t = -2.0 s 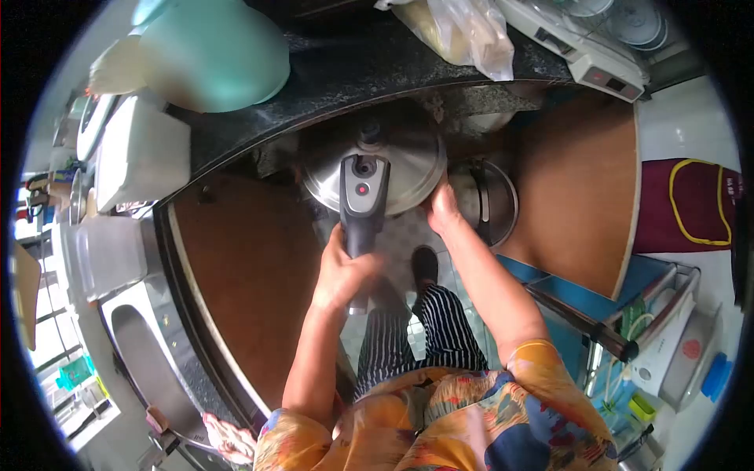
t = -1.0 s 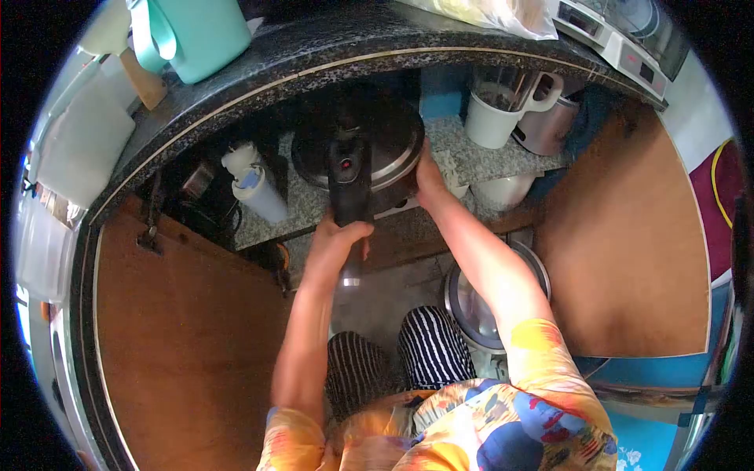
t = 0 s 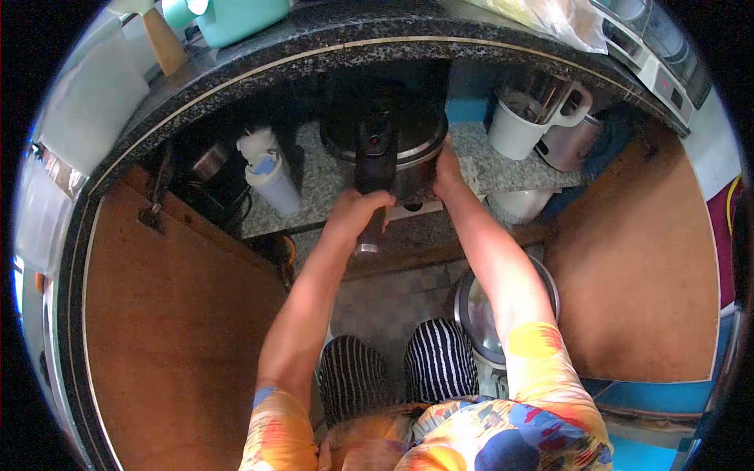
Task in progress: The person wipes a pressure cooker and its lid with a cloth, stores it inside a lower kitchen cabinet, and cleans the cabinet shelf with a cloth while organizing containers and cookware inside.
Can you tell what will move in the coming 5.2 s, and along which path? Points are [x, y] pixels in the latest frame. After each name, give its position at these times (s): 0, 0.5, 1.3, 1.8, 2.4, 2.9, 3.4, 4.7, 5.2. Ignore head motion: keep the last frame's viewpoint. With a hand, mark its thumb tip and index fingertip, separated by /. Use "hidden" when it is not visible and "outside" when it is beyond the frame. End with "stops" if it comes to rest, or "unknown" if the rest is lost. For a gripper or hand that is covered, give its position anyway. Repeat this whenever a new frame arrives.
steel pressure cooker with black handle: [384, 141] [394, 117] [386, 121] [387, 123] [390, 119] [397, 114] [395, 116] [396, 110] [396, 110]
crumpled grey cloth: [468, 174] [468, 174] [468, 174] [468, 174] [468, 174] [468, 174] [468, 174] [444, 170] [433, 187]
left hand: [391, 197]/[388, 207] [409, 155]/[408, 162] [450, 131]/[424, 136] [358, 189]/[349, 178] [364, 203]/[349, 182] [366, 201]/[352, 183] [362, 204]/[350, 184] [365, 202]/[351, 182] [346, 240]/[342, 223]
right hand: [449, 132]/[426, 135] [435, 166]/[422, 161] [465, 146]/[458, 141] [479, 133]/[474, 131] [452, 130]/[467, 113] [459, 113]/[472, 100] [463, 106]/[473, 94] [445, 183]/[447, 159] [443, 195]/[433, 178]

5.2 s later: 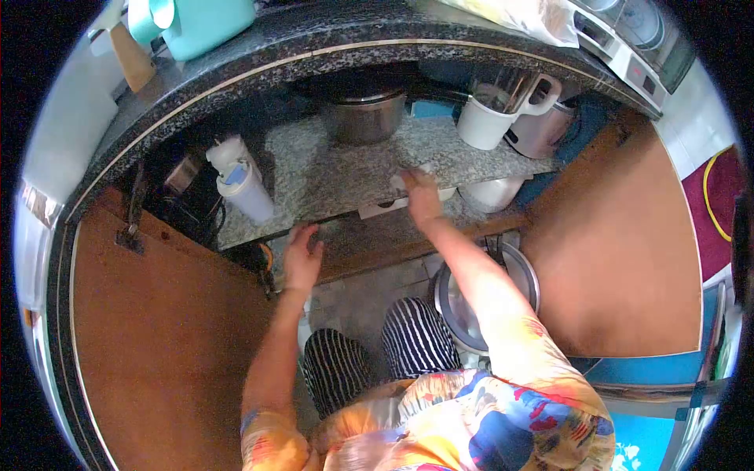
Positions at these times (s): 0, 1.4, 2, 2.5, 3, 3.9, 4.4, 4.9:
crumpled grey cloth: [403, 184] [380, 237] [374, 248] stops
lavender tumbler with blue and white lid: [244, 192] [244, 192] [244, 192] [241, 188] [243, 186] [326, 156] stops
left hand: [321, 243]/[315, 227] [317, 262]/[304, 225] [308, 245]/[291, 221] [265, 198]/[222, 201] [274, 195]/[240, 192] [351, 176]/[319, 157] [252, 184]/[219, 186] [251, 173]/[220, 176]
right hand: [414, 191]/[402, 174] [338, 253]/[335, 243] [363, 199]/[369, 177] stops

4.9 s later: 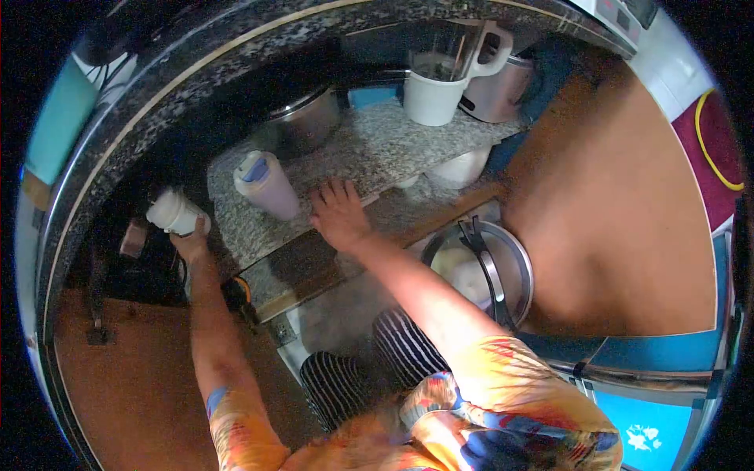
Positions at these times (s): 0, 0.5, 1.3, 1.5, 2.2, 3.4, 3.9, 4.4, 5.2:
white bottle with gold knob: [178, 213] [189, 210] [201, 214] stops
left hand: [200, 215]/[173, 225] [215, 217]/[189, 212] [231, 228]/[201, 230] [230, 241]/[195, 243] outside outside outside outside [243, 281]/[225, 253]

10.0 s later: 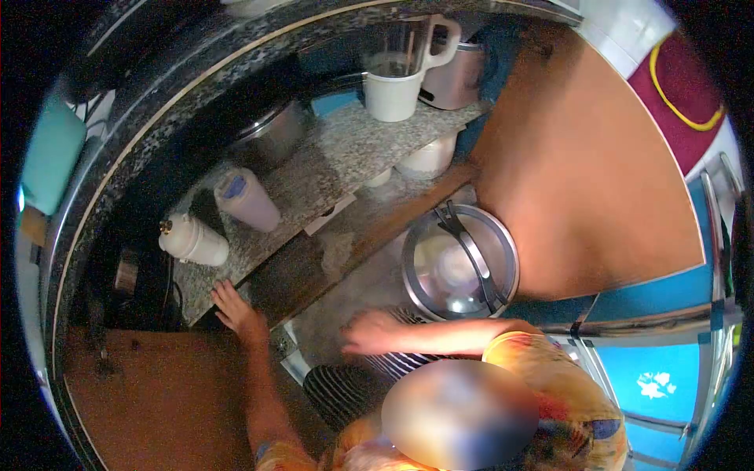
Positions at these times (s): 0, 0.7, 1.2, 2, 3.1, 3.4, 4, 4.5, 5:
lavender tumbler with blue and white lid: [246, 199] [248, 201] [247, 189] [344, 116] [340, 121] stops
left hand: [246, 305]/[224, 280] [235, 299]/[216, 294] [231, 296]/[218, 298] [231, 296]/[217, 299] [230, 308]/[223, 308] [229, 300]/[221, 300] [225, 298]/[224, 294] [235, 330]/[208, 318] unknown
right hand: [347, 351]/[354, 337] [267, 242]/[276, 189] [254, 222]/[267, 184] [335, 141]/[357, 117] [152, 409]/[138, 428] unknown

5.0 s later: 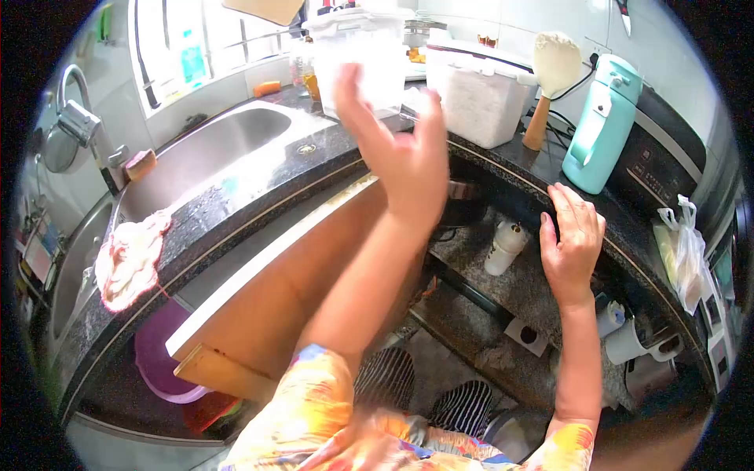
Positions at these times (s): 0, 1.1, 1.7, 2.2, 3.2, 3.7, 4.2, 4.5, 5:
stack of clear plastic containers with white lid: [359, 65] [364, 63] [450, 124] [491, 265] [520, 324] [547, 318] [565, 307] stops
left hand: [432, 101]/[352, 68] [378, 76]/[312, 57] [476, 160]/[357, 72] [486, 324]/[449, 237] [506, 364]/[510, 317] [523, 350]/[531, 323] [530, 329]/[541, 297] [484, 293]/[490, 273] [469, 279]/[466, 276]
right hand: [550, 217]/[555, 188] [551, 222]/[558, 196] [552, 226]/[560, 199] [582, 272]/[595, 221] [508, 367]/[543, 336] [535, 348]/[559, 330] [553, 329]/[574, 322] [558, 324]/[579, 316] [559, 322]/[577, 316]

